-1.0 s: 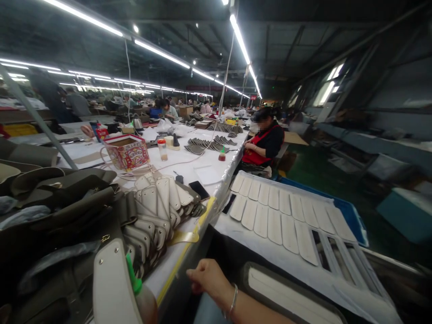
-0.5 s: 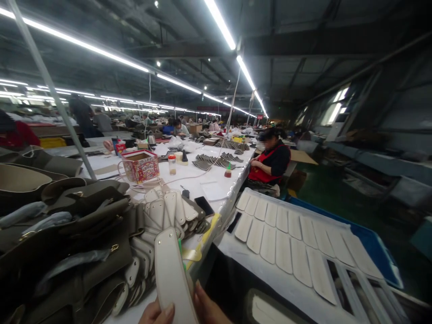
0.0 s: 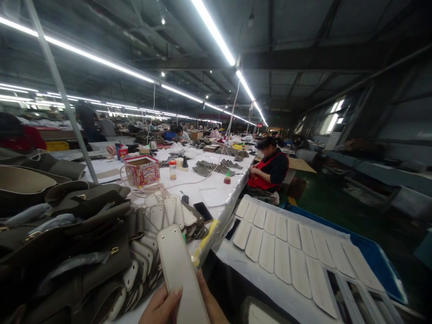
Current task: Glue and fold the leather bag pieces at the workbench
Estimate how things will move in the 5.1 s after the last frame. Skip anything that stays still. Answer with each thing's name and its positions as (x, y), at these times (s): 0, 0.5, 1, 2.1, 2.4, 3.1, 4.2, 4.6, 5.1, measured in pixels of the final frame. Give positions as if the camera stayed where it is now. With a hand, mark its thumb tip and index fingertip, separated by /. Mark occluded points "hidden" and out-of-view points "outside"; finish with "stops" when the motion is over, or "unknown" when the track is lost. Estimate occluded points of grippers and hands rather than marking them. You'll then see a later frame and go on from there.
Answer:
oblong leather base panel, cream and olive with studs: (184, 286) (169, 296) (173, 292) (176, 294) (175, 295) (174, 293) (166, 302) (161, 296) hidden
amber glue bottle with green nozzle: (198, 280) (230, 256) (219, 239) (210, 231) (209, 232) (209, 227) (204, 273) (203, 301) (210, 230)
left hand: (182, 286)/(186, 282) (168, 291)/(170, 268) (169, 276)/(187, 270) (172, 284)/(190, 282) (172, 284)/(189, 281) (171, 286)/(188, 282) (160, 276)/(183, 271) (154, 272)/(176, 264) unknown
right hand: (202, 270)/(177, 292) (242, 240)/(235, 234) (223, 234)/(224, 223) (210, 240)/(214, 215) (209, 241)/(214, 216) (208, 235)/(215, 213) (207, 283)/(209, 251) (205, 316)/(208, 274) (211, 231)/(219, 216)

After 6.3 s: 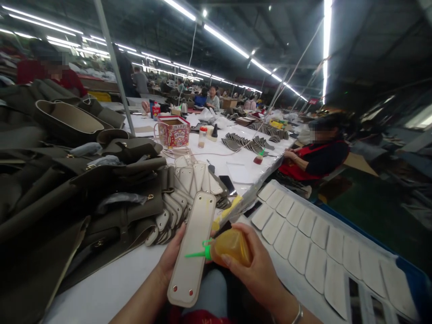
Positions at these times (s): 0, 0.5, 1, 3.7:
oblong leather base panel, cream and olive with studs: (193, 248) (193, 240) (199, 242) (192, 233)
amber glue bottle with green nozzle: (228, 248) (241, 249) (256, 201) (259, 240)
left hand: (189, 224)/(213, 230) (189, 220)/(210, 225) (196, 230)/(214, 236) (193, 218)/(209, 223)
right hand: (226, 254)/(233, 226) (239, 254)/(242, 228) (257, 202)/(266, 188) (264, 236)/(256, 212)

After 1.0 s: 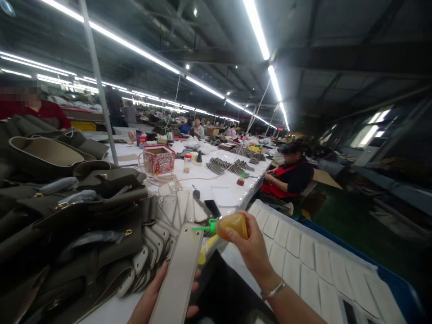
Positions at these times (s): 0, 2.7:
oblong leather base panel, cream and olive with studs: (179, 279) (171, 269)
amber glue bottle with green nozzle: (230, 226) (232, 267)
left hand: (175, 265)/(195, 269) (172, 251)/(190, 255)
right hand: (230, 227)/(238, 212) (235, 261)/(230, 237)

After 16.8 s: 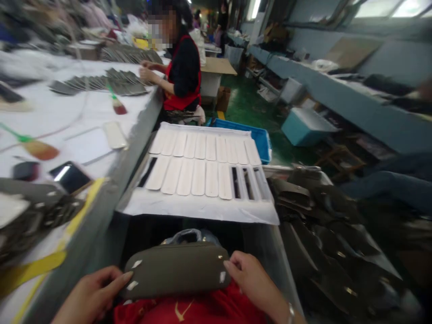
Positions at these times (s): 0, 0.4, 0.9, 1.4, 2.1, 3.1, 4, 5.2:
oblong leather base panel, cream and olive with studs: (177, 272) (179, 270) (174, 271) (169, 275) (173, 279) (164, 271) (167, 270) (166, 274)
olive leather bag with wrapped handle: (186, 243) (172, 241) (166, 244) (177, 246) (187, 247) (164, 245) (158, 244) (160, 247)
left hand: (137, 270)/(124, 291) (130, 268)/(119, 283) (127, 271)/(117, 285) (195, 288)/(203, 249) (213, 282)/(221, 253) (114, 278)/(112, 287) (119, 269)/(112, 285) (124, 266)/(133, 252)
right hand: (226, 261)/(230, 273) (220, 259)/(230, 273) (217, 259)/(226, 272) (226, 264)/(230, 273) (230, 265)/(232, 275) (169, 298)/(173, 250) (146, 302)/(151, 248) (124, 301)/(137, 250)

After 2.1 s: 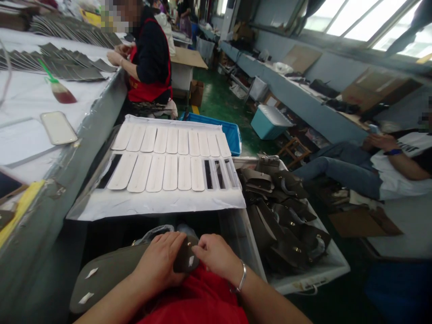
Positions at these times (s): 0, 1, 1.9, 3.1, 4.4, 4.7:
oblong leather base panel, cream and olive with studs: (135, 273) (123, 267) (128, 266) (127, 269) (129, 267) (136, 266)
olive leather bag with wrapped handle: (152, 239) (123, 241) (117, 242) (120, 245) (127, 245) (137, 244)
left hand: (180, 266)/(188, 239) (58, 288)/(56, 298) (66, 277)/(57, 297) (72, 273)/(86, 256) (122, 300)/(123, 246) (128, 292)/(129, 245)
right hand: (195, 247)/(197, 256) (128, 291)/(133, 244) (105, 303)/(110, 248) (76, 309)/(92, 253) (127, 270)/(134, 241) (149, 292)/(149, 241)

